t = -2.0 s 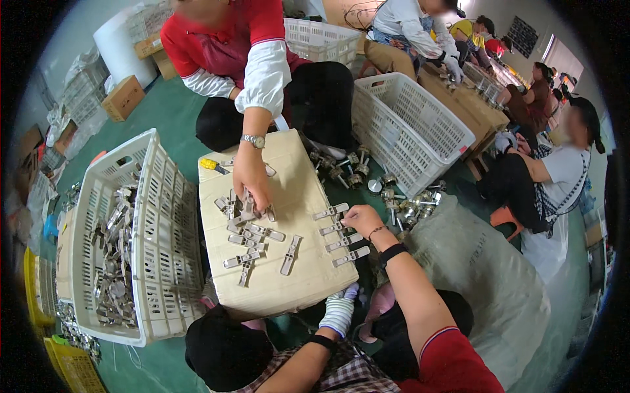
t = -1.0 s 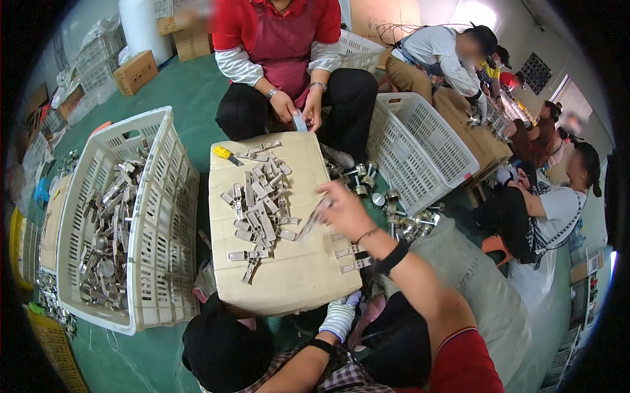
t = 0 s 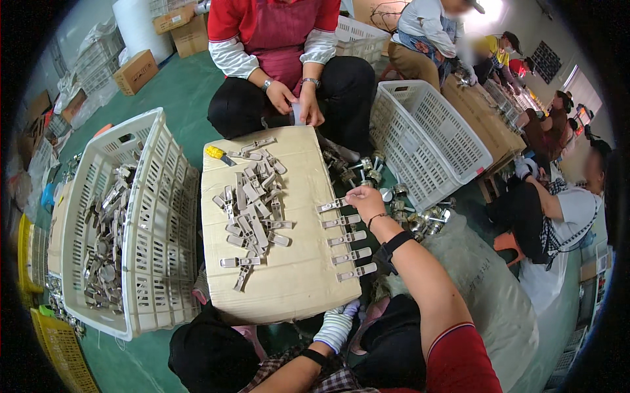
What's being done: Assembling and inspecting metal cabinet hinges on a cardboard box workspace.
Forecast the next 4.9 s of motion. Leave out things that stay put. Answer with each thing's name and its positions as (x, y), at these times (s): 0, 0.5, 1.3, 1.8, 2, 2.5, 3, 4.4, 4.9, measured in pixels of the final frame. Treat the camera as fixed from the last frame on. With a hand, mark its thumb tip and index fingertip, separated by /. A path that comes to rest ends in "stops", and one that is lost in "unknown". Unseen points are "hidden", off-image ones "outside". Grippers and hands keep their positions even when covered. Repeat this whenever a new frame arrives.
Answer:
flat metal hinge: hidden hidden hidden hidden hidden (259, 203) (290, 183) (329, 191) (329, 192)
right hand: (345, 198)/(347, 196) (344, 200)/(346, 198) (336, 194)/(335, 186) (270, 214)/(265, 202) (268, 216)/(263, 207) (267, 222)/(269, 209) (297, 176)/(295, 164) (339, 187)/(339, 184) (339, 188)/(338, 187)

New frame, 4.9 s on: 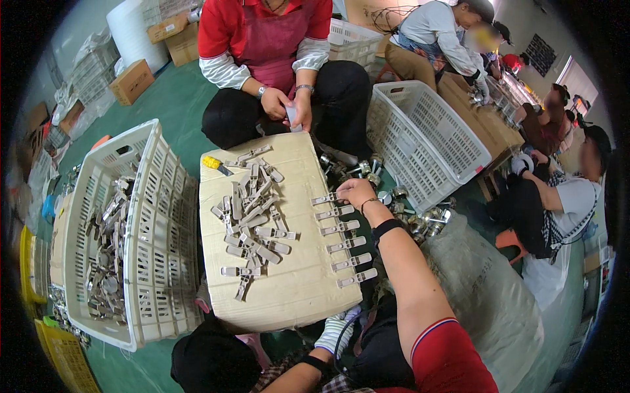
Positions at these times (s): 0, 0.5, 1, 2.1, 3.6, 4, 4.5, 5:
round metal leveling foot with threaded bolt: hidden hidden hidden (410, 231) (441, 222) (370, 308) (349, 298) (345, 297)
right hand: (338, 193)/(337, 192) (337, 195)/(336, 195) (307, 226)/(317, 193) (403, 218)/(407, 218) (439, 241)/(448, 212) (387, 319)/(378, 288) (365, 305)/(349, 283) (362, 304)/(347, 281)

